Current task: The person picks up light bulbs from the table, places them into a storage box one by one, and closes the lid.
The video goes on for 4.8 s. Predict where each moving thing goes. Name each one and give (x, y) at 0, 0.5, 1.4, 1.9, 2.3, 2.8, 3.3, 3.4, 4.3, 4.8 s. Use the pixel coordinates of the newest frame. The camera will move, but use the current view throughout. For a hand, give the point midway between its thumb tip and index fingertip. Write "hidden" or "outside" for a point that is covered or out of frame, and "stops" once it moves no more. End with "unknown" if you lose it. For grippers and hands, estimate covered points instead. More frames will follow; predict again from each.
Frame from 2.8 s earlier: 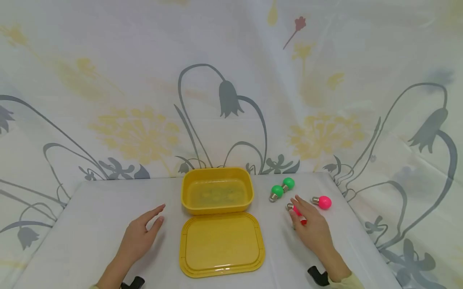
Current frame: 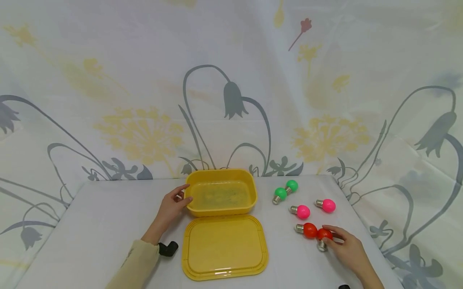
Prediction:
red light bulb: (324, 238) (326, 237) (322, 223) (307, 217) (294, 212) (279, 207) (267, 202) (266, 202) (248, 197) (241, 194)
right hand: (324, 232) (326, 232) (323, 218) (308, 211) (296, 208) (281, 204) (269, 200) (268, 199) (252, 193) (244, 191)

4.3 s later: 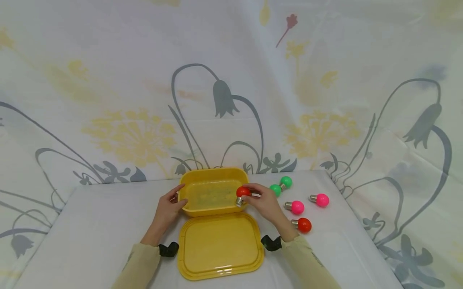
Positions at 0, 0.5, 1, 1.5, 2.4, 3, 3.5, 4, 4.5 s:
red light bulb: (242, 195) (235, 192) (231, 189) (224, 183) (213, 178) (205, 177) (198, 178) (195, 180) (196, 187)
right hand: (246, 191) (238, 189) (233, 186) (226, 180) (215, 175) (207, 175) (201, 175) (198, 177) (198, 183)

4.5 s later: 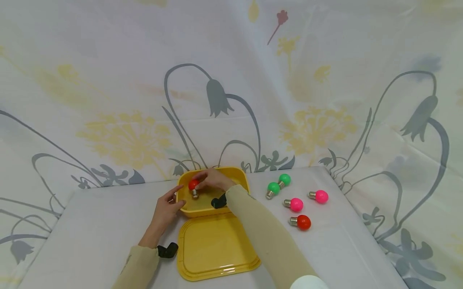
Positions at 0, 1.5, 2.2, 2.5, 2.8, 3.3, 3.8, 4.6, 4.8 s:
right hand: (196, 183) (196, 183) (200, 177) (205, 176) (211, 175) (222, 173) (241, 178) (277, 193) (285, 196)

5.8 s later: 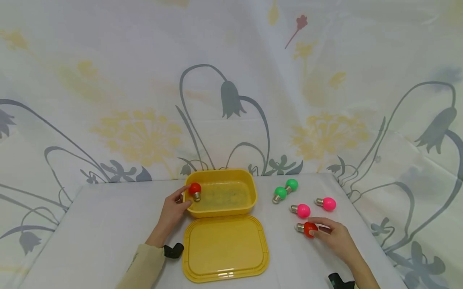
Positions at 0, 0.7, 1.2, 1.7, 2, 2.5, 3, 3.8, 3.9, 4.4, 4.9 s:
red light bulb: (307, 229) (306, 231) (306, 231) (306, 231) (306, 231) (305, 230) (300, 229) (285, 219) (283, 218) (273, 210) (265, 205)
right hand: (310, 224) (308, 229) (308, 231) (308, 230) (308, 231) (307, 231) (302, 230) (288, 219) (285, 218) (276, 211) (268, 205)

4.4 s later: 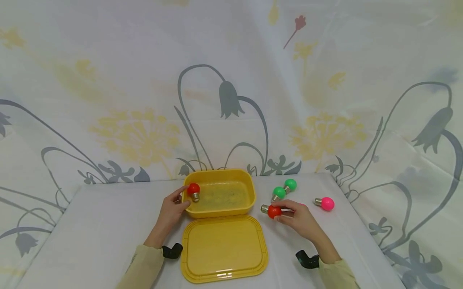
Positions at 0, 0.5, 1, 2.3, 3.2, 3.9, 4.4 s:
red light bulb: (272, 210) (264, 205) (256, 195) (231, 184) (222, 181) (215, 178) (212, 179)
right hand: (274, 211) (267, 205) (259, 195) (234, 181) (227, 177) (220, 174) (215, 175)

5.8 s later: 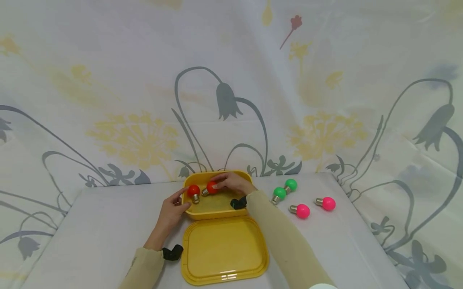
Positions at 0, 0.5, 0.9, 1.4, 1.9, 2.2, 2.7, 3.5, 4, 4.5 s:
right hand: (214, 184) (214, 185) (214, 185) (214, 184) (215, 182) (215, 179) (218, 176) (241, 174) (258, 177) (275, 185)

